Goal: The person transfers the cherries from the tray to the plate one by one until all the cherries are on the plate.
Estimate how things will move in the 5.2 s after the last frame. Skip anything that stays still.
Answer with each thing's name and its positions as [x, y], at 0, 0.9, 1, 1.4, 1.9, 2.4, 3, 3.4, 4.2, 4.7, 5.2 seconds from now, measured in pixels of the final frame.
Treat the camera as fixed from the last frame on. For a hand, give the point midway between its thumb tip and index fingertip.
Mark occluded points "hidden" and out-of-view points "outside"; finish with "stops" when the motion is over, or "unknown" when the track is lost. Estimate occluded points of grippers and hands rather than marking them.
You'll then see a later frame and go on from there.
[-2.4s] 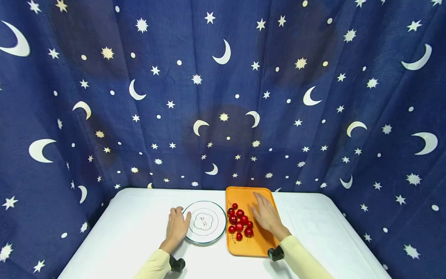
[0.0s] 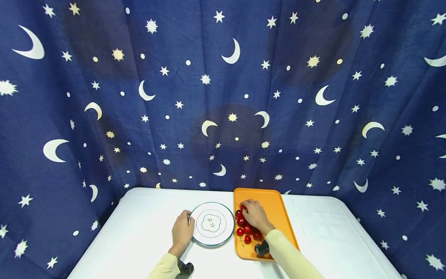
small red cherry: [243, 208] [245, 205] [245, 204] [241, 202] [236, 202] [230, 205] [223, 210] [221, 212] stops
right hand: [249, 208] [251, 207] [251, 207] [247, 204] [242, 203] [236, 207] [229, 212] [226, 215] [227, 217] [226, 216] [240, 202]

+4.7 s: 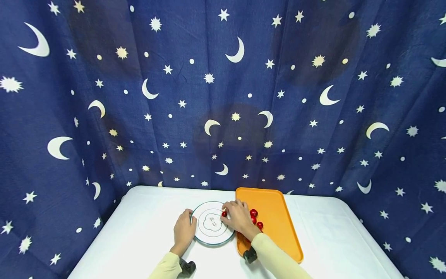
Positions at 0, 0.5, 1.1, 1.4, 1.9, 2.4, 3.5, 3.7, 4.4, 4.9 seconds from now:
red cherry: [254, 213] hidden hidden hidden [252, 209] [253, 208] [243, 202] [240, 201] [227, 203] [220, 208]
right hand: [229, 215] [242, 201] [258, 206] [258, 209] [256, 211] [258, 212] [248, 203] [245, 203] [231, 204] [225, 210]

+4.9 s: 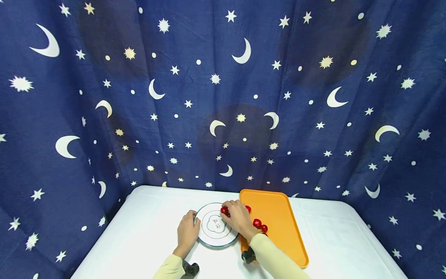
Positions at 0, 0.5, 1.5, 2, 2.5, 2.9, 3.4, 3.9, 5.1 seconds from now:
red cherry: [248, 209] [248, 209] [248, 209] [248, 209] [247, 208] [246, 208] [247, 207] [245, 204] [232, 208]
right hand: [229, 212] [227, 215] [232, 208] [251, 204] [253, 210] [253, 210] [253, 208] [250, 204] [238, 209]

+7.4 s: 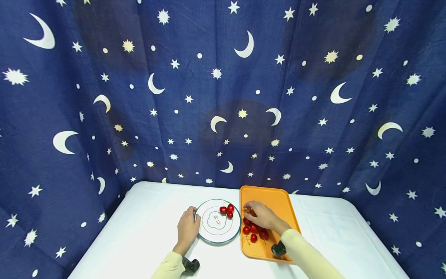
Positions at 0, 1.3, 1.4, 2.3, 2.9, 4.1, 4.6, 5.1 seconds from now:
dark red cherry: [247, 221] [251, 219] [252, 219] [241, 210] [236, 216] [231, 219] stops
right hand: [251, 213] [253, 214] [254, 212] [251, 204] [247, 209] [254, 212] [261, 216] [265, 218]

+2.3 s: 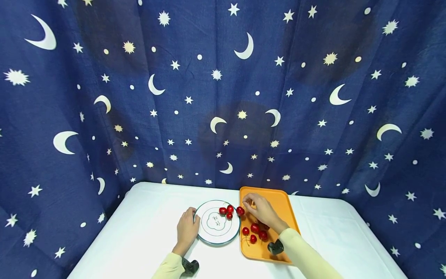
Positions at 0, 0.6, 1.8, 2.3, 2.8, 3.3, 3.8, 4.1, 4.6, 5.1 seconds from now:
dark red cherry: [240, 211] [236, 217] [229, 220] stops
red cherry: hidden hidden hidden [262, 214] [265, 216] [264, 214] [262, 209] [257, 209] [248, 207] [241, 209]
right hand: [251, 205] [247, 210] [254, 213] [260, 217] [264, 218] [266, 216] [263, 212] [259, 212] [252, 209] [245, 211]

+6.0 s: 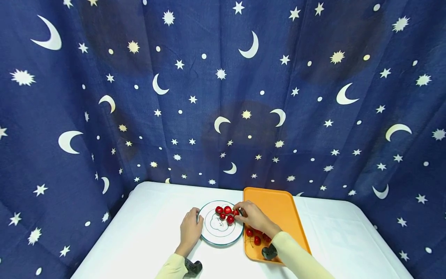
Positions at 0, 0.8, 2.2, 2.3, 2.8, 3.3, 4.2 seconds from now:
small red cherry: [249, 232] [249, 232] [249, 232] [250, 234] [249, 231] [249, 218] [242, 216]
right hand: [241, 215] [248, 212] [257, 233] [257, 233] [256, 233] [256, 220] [248, 217]

